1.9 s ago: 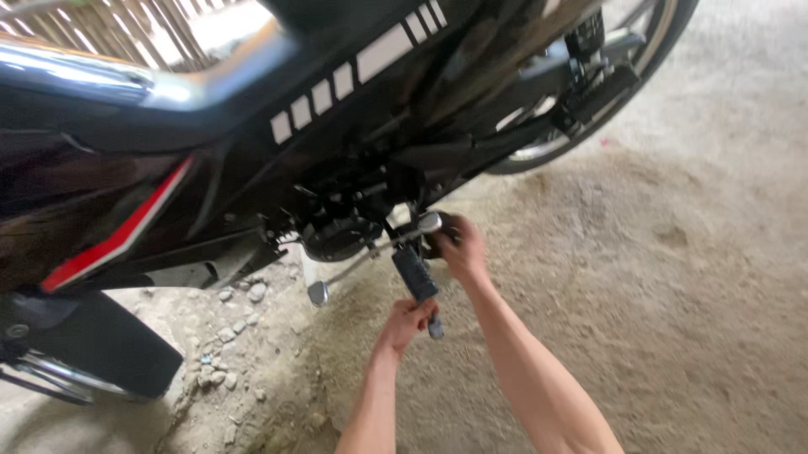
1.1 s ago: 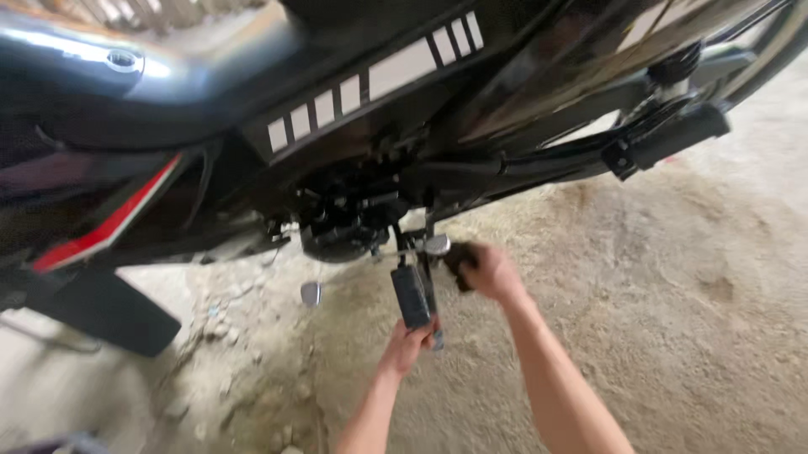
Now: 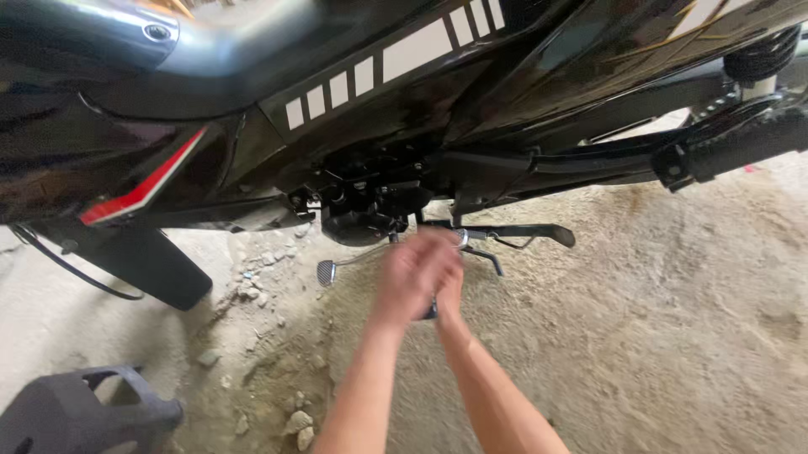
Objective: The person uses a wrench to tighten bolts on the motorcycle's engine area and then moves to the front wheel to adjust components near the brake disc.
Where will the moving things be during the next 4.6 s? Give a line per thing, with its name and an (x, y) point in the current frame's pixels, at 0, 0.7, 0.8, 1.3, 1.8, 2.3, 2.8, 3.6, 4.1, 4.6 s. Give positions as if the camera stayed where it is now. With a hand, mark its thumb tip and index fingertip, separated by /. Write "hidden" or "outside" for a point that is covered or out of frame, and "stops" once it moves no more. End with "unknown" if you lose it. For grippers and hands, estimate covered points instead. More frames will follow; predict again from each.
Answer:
dark cleaning cloth: hidden (487, 250) (454, 261) (574, 211) (526, 230) (545, 218) (538, 301) (466, 254) (512, 269) (484, 209)
left hand: (448, 248)/(456, 247) (443, 233)/(446, 232) (448, 233)/(450, 235) (475, 268)/(471, 272) (476, 258)/(471, 262) (477, 259)/(470, 268) (464, 248)/(462, 258) (411, 234)/(418, 240) (419, 232)/(426, 238) (422, 234)/(425, 240)
right hand: (428, 262)/(436, 246) (500, 246)/(490, 239) (466, 243)/(460, 237) (573, 226)/(572, 203) (545, 232)/(512, 220) (562, 224)/(547, 219) (534, 302)/(545, 291) (474, 249)/(474, 237) (525, 255)/(523, 250) (499, 201)/(501, 207)

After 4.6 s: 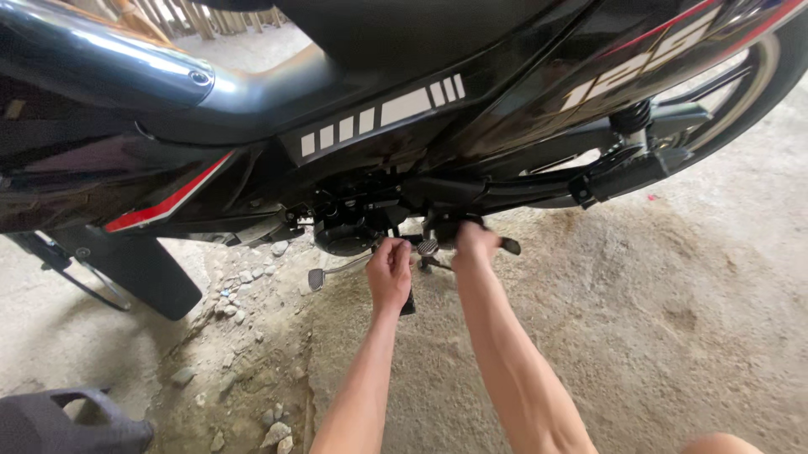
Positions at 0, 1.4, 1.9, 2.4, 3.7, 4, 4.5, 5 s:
dark cleaning cloth: (454, 228) (411, 195) (311, 200) (303, 208) (52, 288) (68, 324) (92, 364) (116, 376)
dark plastic stool: (66, 424) (66, 424) (66, 424) (66, 424) outside outside outside outside
left hand: (406, 245)/(408, 250) (406, 252)/(410, 252) (259, 285)/(265, 279) (135, 254)/(146, 259) (87, 382)/(49, 365) (115, 394)/(66, 369) outside (71, 414)/(30, 425)
right hand: (467, 221)/(469, 227) (409, 195)/(423, 190) (315, 213)/(320, 198) (308, 218)/(307, 201) (51, 298)/(65, 280) (68, 327)/(83, 308) (86, 364)/(99, 345) (101, 368)/(120, 361)

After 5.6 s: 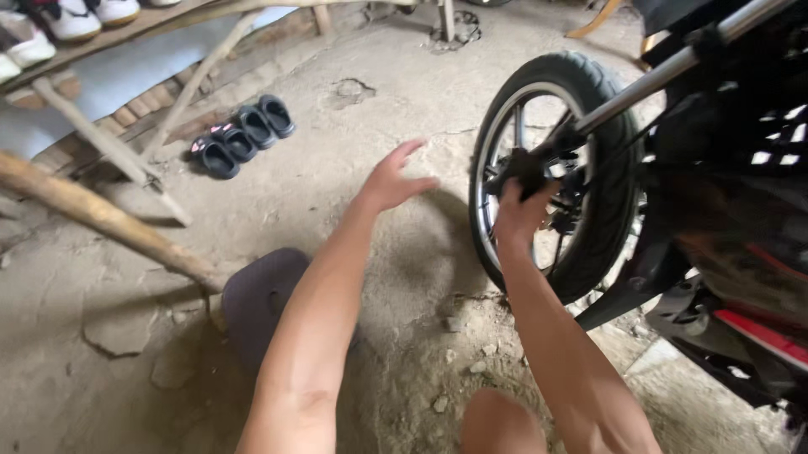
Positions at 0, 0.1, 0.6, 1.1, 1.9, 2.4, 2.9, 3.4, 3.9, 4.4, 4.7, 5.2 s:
dark cleaning cloth: (523, 174) (535, 165) (559, 207) (485, 247) (500, 216) (570, 237) (695, 174) (705, 100) (754, 82) (726, 141) (728, 95) (791, 141)
left hand: (435, 187)/(420, 145) (470, 170)/(465, 122) (567, 133)/(624, 120) (505, 149)/(533, 158) (504, 159)/(545, 148) (502, 165)/(535, 152) (511, 170)/(536, 151) (516, 168)/(539, 149) (563, 144)/(586, 125) (559, 145)/(596, 110) stops
right hand: (514, 180)/(556, 175) (522, 173)/(565, 170) (586, 218)/(594, 190) (517, 255)/(542, 255) (527, 213)/(539, 213) (538, 227)/(576, 242) (650, 181)/(697, 155) (620, 117)/(666, 91) (705, 114)/(775, 92) (665, 153)/(720, 113) (664, 135)/(720, 85) (760, 146)/outside

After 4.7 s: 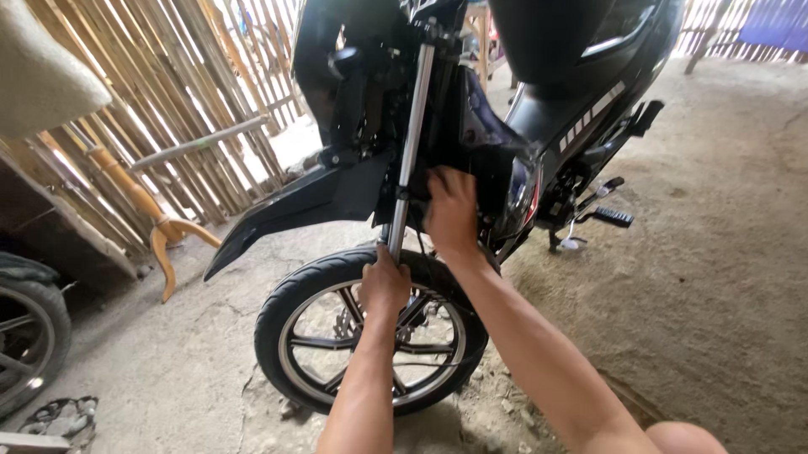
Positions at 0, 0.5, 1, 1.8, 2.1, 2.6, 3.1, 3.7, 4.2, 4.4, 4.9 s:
dark cleaning cloth: (442, 175) (454, 167) (435, 165) (439, 113) (443, 109) (448, 188) (461, 218) (476, 219) (465, 204) (488, 237) (507, 305)
left hand: (403, 266)/(381, 250) (403, 267)/(381, 249) (403, 269)/(382, 247) (401, 268)/(389, 262) (403, 266)/(385, 259) (405, 265)/(384, 254) (404, 268)/(390, 265) (401, 270)/(389, 270) (404, 274)/(391, 272) (403, 273)/(390, 271) (402, 269)/(382, 260)
right hand: (445, 202)/(439, 176) (452, 176)/(450, 159) (444, 167)/(448, 148) (423, 126)/(443, 110) (433, 134)/(435, 118) (444, 207)/(438, 191) (456, 242)/(456, 221) (472, 223)/(474, 233) (449, 196)/(446, 197) (487, 230)/(487, 228) (512, 298)/(517, 291)

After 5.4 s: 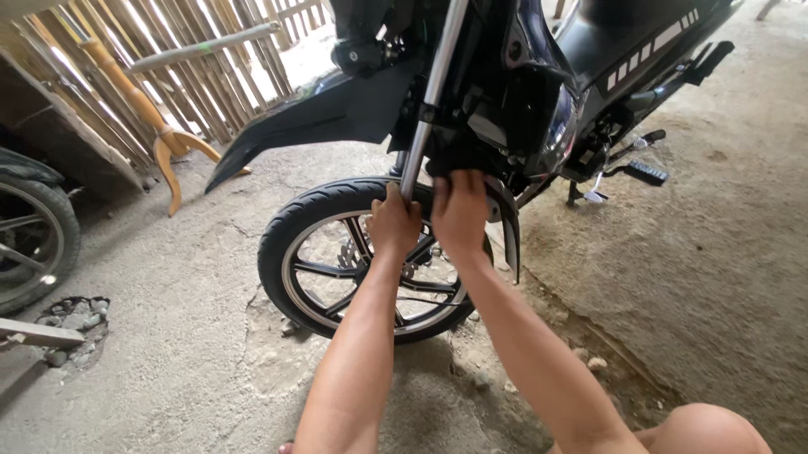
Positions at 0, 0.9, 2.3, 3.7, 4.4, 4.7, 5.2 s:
dark cleaning cloth: (452, 168) (440, 220) (443, 231) (477, 246) (493, 282) (422, 304) (449, 260)
right hand: (440, 181)/(453, 175) (450, 204)/(436, 209) (460, 223)/(451, 219) (472, 254)/(486, 246) (485, 279)/(501, 284) (435, 289)/(429, 295) (443, 267)/(456, 260)

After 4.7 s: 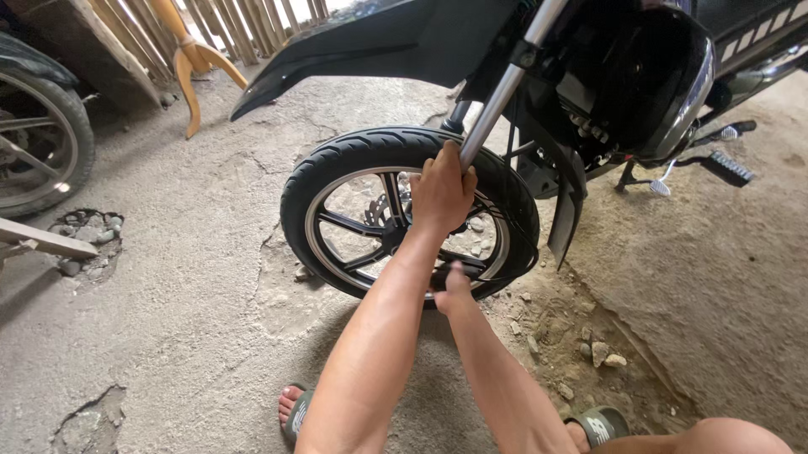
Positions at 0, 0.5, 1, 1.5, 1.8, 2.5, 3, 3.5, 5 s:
dark cleaning cloth: (443, 276) (482, 236) (474, 221) (491, 247) (471, 227) (471, 234) (487, 222) (476, 248) (461, 188)
left hand: (471, 170)/(458, 161) (472, 169)/(458, 156) (475, 170)/(462, 165) (482, 167)/(465, 156) (476, 169)/(459, 159) (477, 169)/(461, 164) (481, 169)/(461, 163) (432, 229)/(426, 215) (426, 235)/(425, 220)
right hand: (459, 263)/(451, 268) (475, 243)/(489, 236) (459, 225)/(461, 225) (490, 265)/(495, 251) (450, 236)/(461, 215) (460, 247)/(468, 225) (475, 242)/(474, 237) (474, 261)/(478, 251) (470, 219)/(472, 193)

